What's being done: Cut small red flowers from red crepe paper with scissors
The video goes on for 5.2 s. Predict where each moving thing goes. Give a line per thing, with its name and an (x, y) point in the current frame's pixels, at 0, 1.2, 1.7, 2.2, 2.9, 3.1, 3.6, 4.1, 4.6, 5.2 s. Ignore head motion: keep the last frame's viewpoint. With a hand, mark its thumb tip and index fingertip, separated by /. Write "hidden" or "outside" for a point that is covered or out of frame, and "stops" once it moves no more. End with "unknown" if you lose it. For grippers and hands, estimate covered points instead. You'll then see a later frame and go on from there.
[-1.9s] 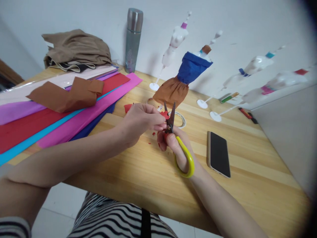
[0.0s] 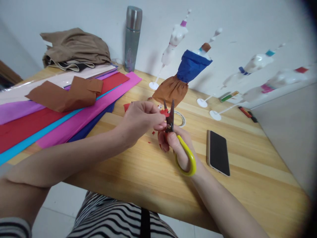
left hand: (165, 120)/(160, 123) (164, 120)/(160, 123) (166, 120)/(160, 123) (167, 117)/(165, 119) (167, 117)/(162, 118) (168, 115)/(163, 116) (166, 115)/(161, 117) (167, 113)/(162, 118) (167, 113)/(162, 118) (165, 115)/(161, 118)
right hand: (168, 132)/(157, 135) (168, 132)/(158, 136) (168, 132)/(158, 136) (170, 133)/(159, 136) (172, 136)/(159, 136) (176, 135)/(159, 134) (171, 134)/(157, 135) stops

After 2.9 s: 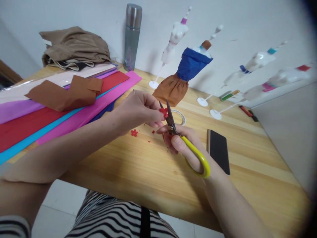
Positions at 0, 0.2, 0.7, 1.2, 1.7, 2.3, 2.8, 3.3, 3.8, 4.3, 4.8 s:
left hand: (167, 116)/(162, 117) (168, 114)/(163, 115) (166, 113)/(160, 116) (167, 111)/(162, 117) (167, 112)/(162, 117) (165, 113)/(161, 117) (166, 113)/(161, 114) (164, 112)/(159, 114) (161, 112)/(158, 113) (167, 110)/(163, 114) (167, 112)/(162, 118)

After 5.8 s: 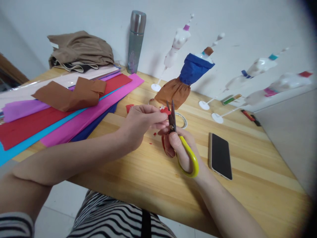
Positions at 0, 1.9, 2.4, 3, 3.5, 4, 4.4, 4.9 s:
scissors with yellow and red handles: (174, 132) (198, 127) (199, 125) (203, 125) (196, 127) (200, 129) (202, 144) (202, 146)
small red crepe paper flower: (166, 112) (174, 135) (174, 132) (174, 129) (173, 131) (174, 131) (171, 134) (174, 135)
left hand: (168, 115)/(165, 120) (175, 139)/(172, 142) (173, 139)/(173, 138) (173, 132)/(171, 137) (170, 136)/(169, 139) (169, 119)/(165, 148) (172, 130)/(166, 146) (175, 136)/(167, 142)
right hand: (170, 131)/(165, 141) (177, 130)/(180, 120) (177, 128)/(182, 118) (182, 125)/(185, 117) (173, 129)/(178, 118) (177, 128)/(181, 117) (174, 136)/(182, 127) (174, 137)/(180, 130)

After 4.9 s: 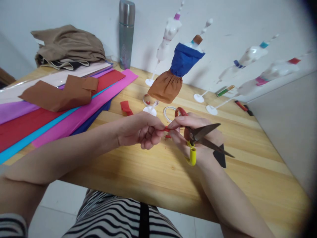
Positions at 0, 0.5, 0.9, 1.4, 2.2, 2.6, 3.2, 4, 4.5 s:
scissors with yellow and red handles: (193, 138) (197, 117) (193, 118) (189, 119) (159, 131) (157, 134) (158, 135) (168, 127) (169, 126)
small red crepe paper flower: (166, 129) (167, 123) (169, 124) (165, 121) (143, 115) (146, 119) (146, 121) (148, 127) (151, 131)
left hand: (168, 130)/(159, 136) (164, 124)/(156, 133) (167, 125)/(159, 136) (168, 127)/(165, 130) (152, 119)/(145, 125) (154, 124)/(146, 129) (152, 124)/(148, 131) (149, 134)/(144, 137) (155, 139)/(148, 141)
right hand: (167, 131)/(172, 123) (177, 121)/(179, 108) (169, 123)/(175, 108) (164, 121)/(173, 111) (155, 135)/(141, 132) (150, 140)/(142, 136) (149, 141)/(145, 137) (157, 132)/(154, 125) unknown

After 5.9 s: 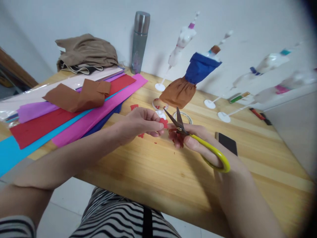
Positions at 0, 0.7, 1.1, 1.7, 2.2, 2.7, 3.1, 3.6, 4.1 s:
scissors with yellow and red handles: (186, 134) (190, 133) (187, 134) (185, 135) (185, 135) (194, 128) (180, 132) stops
small red crepe paper flower: (163, 123) (173, 116) (173, 116) (170, 118) (169, 118) (175, 116) (171, 113) (170, 116) (170, 115)
left hand: (165, 129)/(160, 129) (175, 120)/(171, 122) (173, 120)/(171, 122) (172, 121)/(171, 125) (171, 121)/(171, 125) (177, 120)/(172, 122) (174, 116)/(171, 119) (173, 119)/(171, 124) (172, 118)/(171, 123)
right hand: (184, 138)/(173, 141) (183, 140)/(174, 139) (182, 140)/(175, 141) (175, 141)/(171, 142) (176, 140)/(177, 146) (189, 131)/(172, 130) (175, 134)/(163, 131) (169, 134)/(163, 131) (168, 134)/(164, 131)

